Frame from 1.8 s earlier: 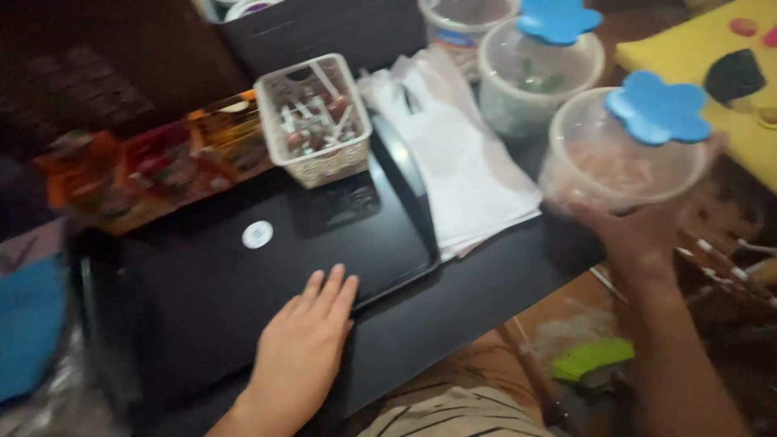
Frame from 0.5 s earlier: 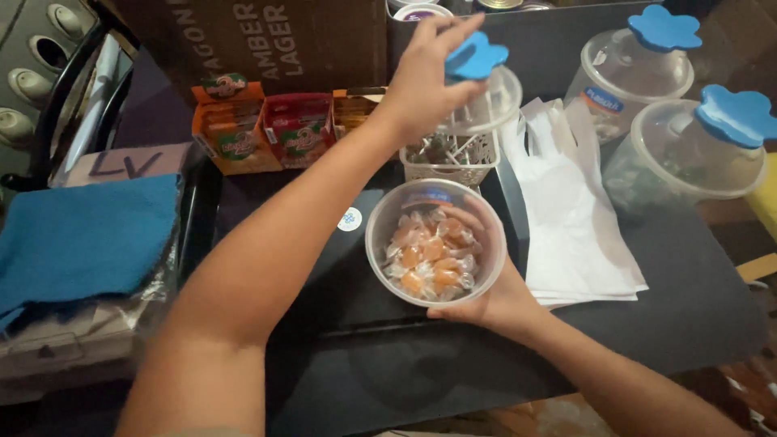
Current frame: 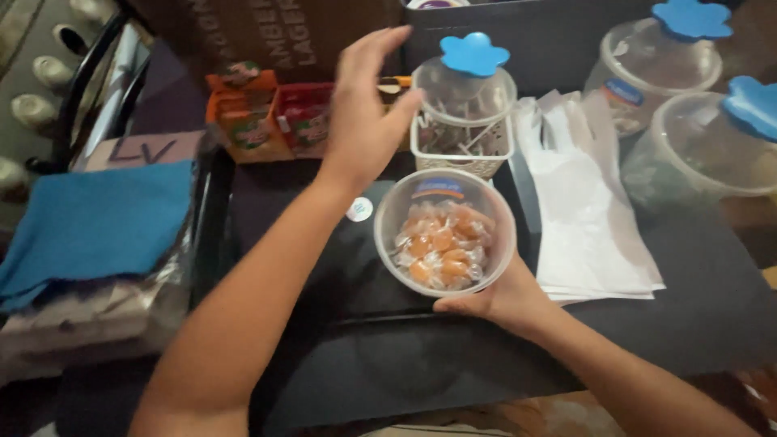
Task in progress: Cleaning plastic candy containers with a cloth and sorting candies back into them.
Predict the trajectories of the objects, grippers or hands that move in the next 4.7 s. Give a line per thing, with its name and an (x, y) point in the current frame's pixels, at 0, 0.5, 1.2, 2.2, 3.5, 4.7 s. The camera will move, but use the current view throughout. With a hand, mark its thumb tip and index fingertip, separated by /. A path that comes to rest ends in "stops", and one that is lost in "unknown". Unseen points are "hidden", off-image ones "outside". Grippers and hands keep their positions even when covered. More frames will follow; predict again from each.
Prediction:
clear plastic candy container: (444, 233) (355, 215) (305, 196) (309, 175) (269, 145) (270, 221)
blue cleaning cloth: (97, 228) (97, 228) (97, 228) (97, 228) (332, 151) (360, 135)
pile of wrapped orange candies: (442, 246) (375, 228) (293, 213) (229, 204) stops
left hand: (413, 95)/(408, 33) (223, 176)/(248, 171) (207, 184)/(231, 169) (330, 247)/(337, 221) (314, 243)/(324, 218) (286, 256)/(319, 250)
right hand: (441, 308)/(466, 207) (361, 279)/(397, 169) (325, 248)/(322, 154) (135, 253)/(99, 199) (273, 256)/(301, 146) (345, 162)/(330, 130)

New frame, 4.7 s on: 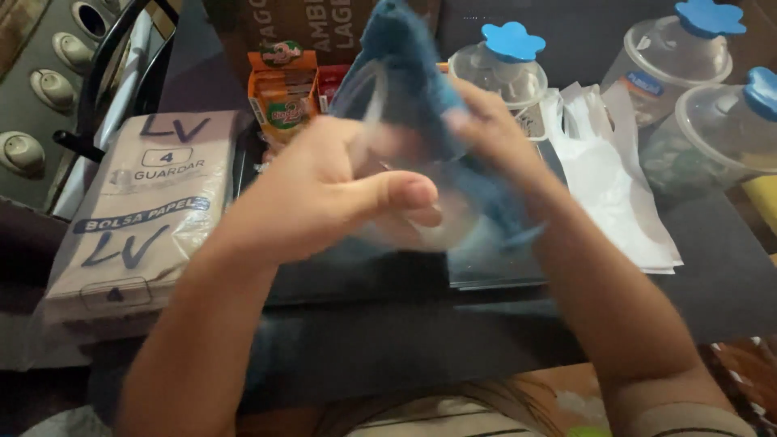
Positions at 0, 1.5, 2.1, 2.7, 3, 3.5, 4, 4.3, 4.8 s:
clear plastic candy container: (407, 164) (488, 69) (464, 77) (437, 93) (469, 135) (476, 139) (475, 128) (418, 94) (416, 99)
blue cleaning cloth: (425, 109) (492, 161) (493, 140) (479, 143) (443, 151) (470, 156) (481, 145) (436, 160) (567, 107)
left hand: (435, 191)/(440, 196) (377, 132)/(395, 130) (382, 108)/(420, 94) (424, 129)/(339, 7) (422, 105)/(439, 85) (441, 145)/(399, 68) (450, 180)/(377, 27) (375, 87)/(381, 42) (292, 41)/(396, 39)
right hand: (450, 120)/(416, 97) (459, 121)/(464, 24) (494, 211)/(490, 162) (478, 226)/(470, 191) (482, 231)/(473, 201) (470, 224)/(461, 202) (403, 131)/(389, 106) (390, 131)/(376, 112) (488, 90)/(515, 66)

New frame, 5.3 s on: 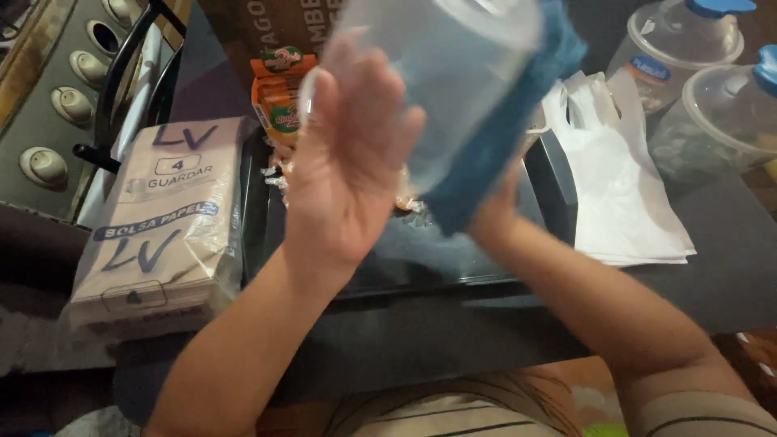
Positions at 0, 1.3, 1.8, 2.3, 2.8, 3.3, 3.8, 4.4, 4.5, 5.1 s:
clear plastic candy container: (431, 85) (420, 210) (437, 215) (421, 215) (398, 215) (378, 219) stops
blue cleaning cloth: (504, 121) (596, 86) (555, 72) (340, 30) (381, 71) stops
wrapped orange candy: hidden hidden hidden hidden hidden hidden hidden (393, 148) (392, 227) hidden
left hand: (316, 87)/(351, 42) (382, 270)/(393, 285) (463, 297)/(460, 208) (417, 282)/(358, 165) (393, 281)/(354, 165) (373, 290)/(338, 170) stops
right hand: (422, 151)/(457, 104) outside (595, 19)/outside (393, 9)/outside (385, 145)/(383, 147) (405, 164)/(404, 156) (397, 152)/(389, 137) (387, 128)/(381, 126) (383, 130)/(377, 131) (390, 122)/(391, 103)

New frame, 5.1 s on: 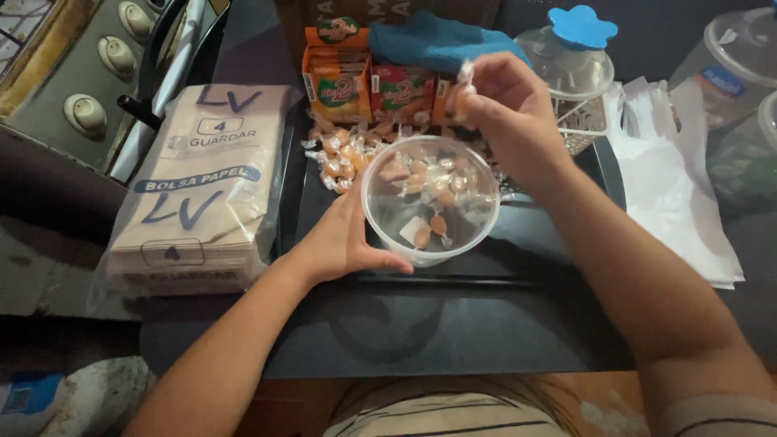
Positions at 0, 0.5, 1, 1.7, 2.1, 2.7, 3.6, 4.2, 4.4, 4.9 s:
right hand: (461, 103)/(466, 84) (432, 172)/(428, 150) (434, 123)/(429, 125) (441, 110)/(442, 100) (412, 173)/(412, 152) (438, 114)/(433, 112) (453, 98)/(445, 97) (413, 177)/(413, 155) (430, 121)/(437, 91) (443, 112)/(422, 107)

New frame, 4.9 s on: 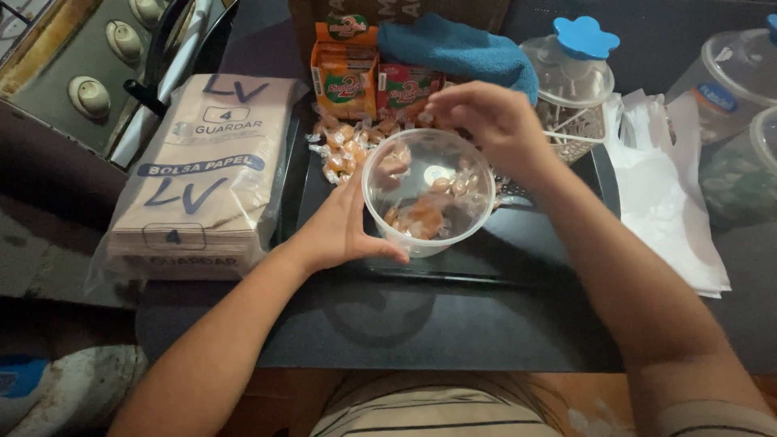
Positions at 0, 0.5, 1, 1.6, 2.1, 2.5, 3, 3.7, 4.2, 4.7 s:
right hand: (451, 110)/(432, 104) (437, 164)/(440, 161) (442, 130)/(436, 100) (430, 192)/(423, 174) (437, 121)/(425, 113) (421, 175)/(414, 153) (446, 162)/(444, 147) (476, 111)/(455, 104) (458, 165)/(456, 152) (477, 166)/(466, 157)

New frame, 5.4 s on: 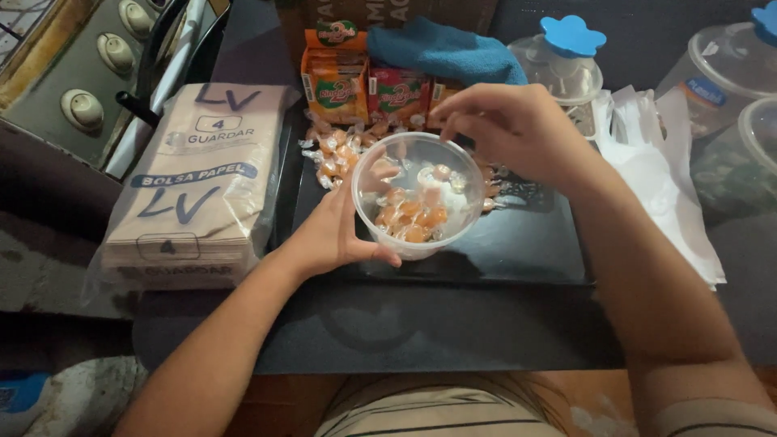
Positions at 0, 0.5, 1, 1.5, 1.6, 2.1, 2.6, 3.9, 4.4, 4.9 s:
clear plastic candy container: (418, 195) (417, 196) (417, 196) (417, 196) (417, 196) (416, 195) (417, 195) (418, 194) (414, 182) (231, 77)
left hand: (402, 272)/(380, 144) (400, 270)/(376, 144) (402, 266)/(381, 146) (404, 272)/(379, 144) (401, 270)/(379, 143) (399, 264)/(381, 146) (401, 263)/(382, 146) (403, 261)/(382, 144) (398, 253)/(375, 142) (295, 155)/(157, 93)
right hand: (456, 128)/(437, 114) (431, 193)/(430, 172) (470, 96)/(455, 86) (460, 193)/(468, 197) (464, 192)/(470, 184) (451, 146)/(449, 126) (441, 165)/(430, 154) (465, 123)/(480, 111) (494, 82)/(468, 88) (331, 164)/(306, 145)

